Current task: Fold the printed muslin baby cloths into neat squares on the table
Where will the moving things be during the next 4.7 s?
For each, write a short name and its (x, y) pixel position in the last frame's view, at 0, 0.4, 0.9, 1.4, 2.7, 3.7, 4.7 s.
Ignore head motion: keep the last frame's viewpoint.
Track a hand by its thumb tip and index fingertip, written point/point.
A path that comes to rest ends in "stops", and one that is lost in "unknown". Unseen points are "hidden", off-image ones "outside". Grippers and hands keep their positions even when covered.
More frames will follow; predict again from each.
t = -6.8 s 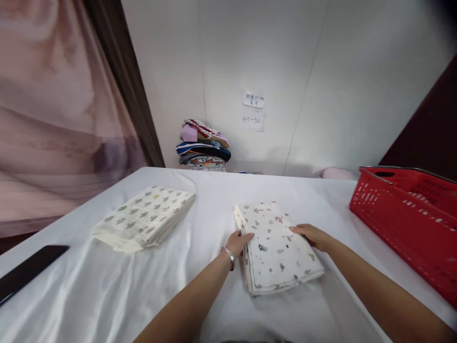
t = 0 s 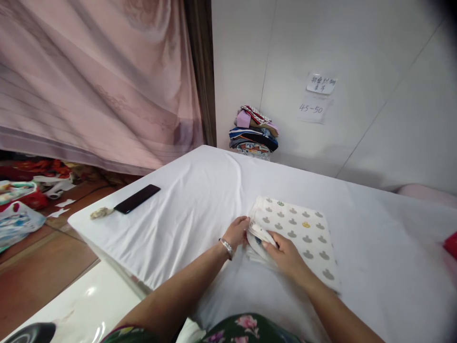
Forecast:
cream muslin cloth with mushroom print: (294, 238) (295, 241) (295, 238) (296, 240) (325, 243) (283, 234) (275, 231)
left hand: (250, 218)/(251, 219) (246, 219)/(245, 219) (250, 223)/(245, 220) (252, 223)/(246, 221) (266, 229)/(257, 219) (227, 231)/(228, 218) (229, 228)/(224, 227)
right hand: (266, 242)/(259, 234) (256, 258)/(254, 239) (282, 232)/(272, 225) (267, 243)/(261, 236) (426, 265)/(421, 259) (378, 298)/(370, 277) (382, 298)/(363, 279)

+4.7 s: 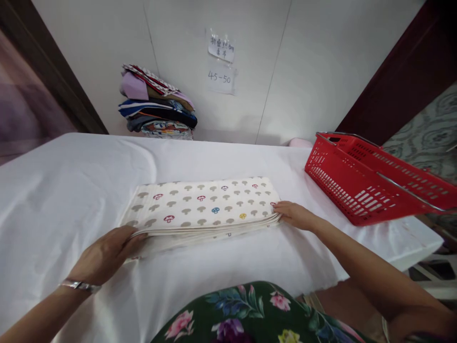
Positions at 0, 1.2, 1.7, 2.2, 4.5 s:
cream muslin cloth with mushroom print: (204, 212) (211, 211) (209, 202) (212, 200) (225, 208)
left hand: (143, 237)/(140, 239) (137, 164)/(142, 165) (159, 181)/(160, 177) (157, 209)/(161, 203) (172, 181)/(171, 178)

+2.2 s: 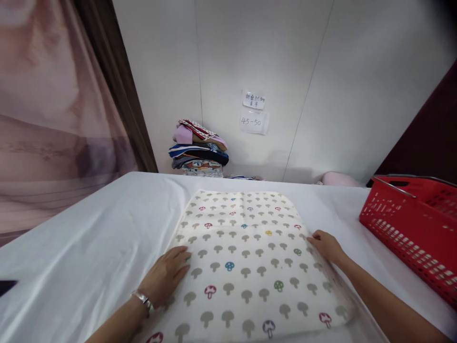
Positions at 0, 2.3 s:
cream muslin cloth with mushroom print: (246, 257) (264, 274)
left hand: (187, 265)/(191, 256) (206, 228)/(204, 224)
right hand: (310, 237)/(313, 242) (358, 296)/(350, 270)

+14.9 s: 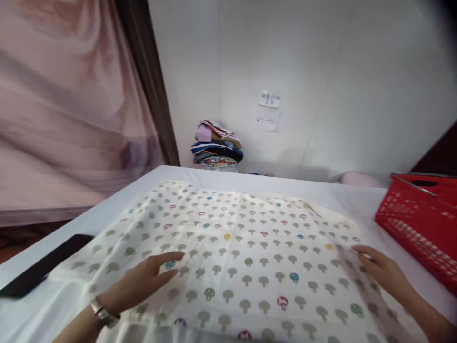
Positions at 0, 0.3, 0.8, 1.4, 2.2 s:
cream muslin cloth with mushroom print: (232, 252) (232, 252) (238, 234) (241, 235) (225, 255)
left hand: (175, 270)/(184, 256) (243, 261)/(248, 259) (246, 255)/(250, 256) (275, 244)/(276, 245) (283, 255)/(279, 248)
right hand: (359, 255)/(351, 252) (342, 227)/(338, 215) (340, 212)/(335, 207) (332, 208)/(332, 209) (327, 227)/(325, 227)

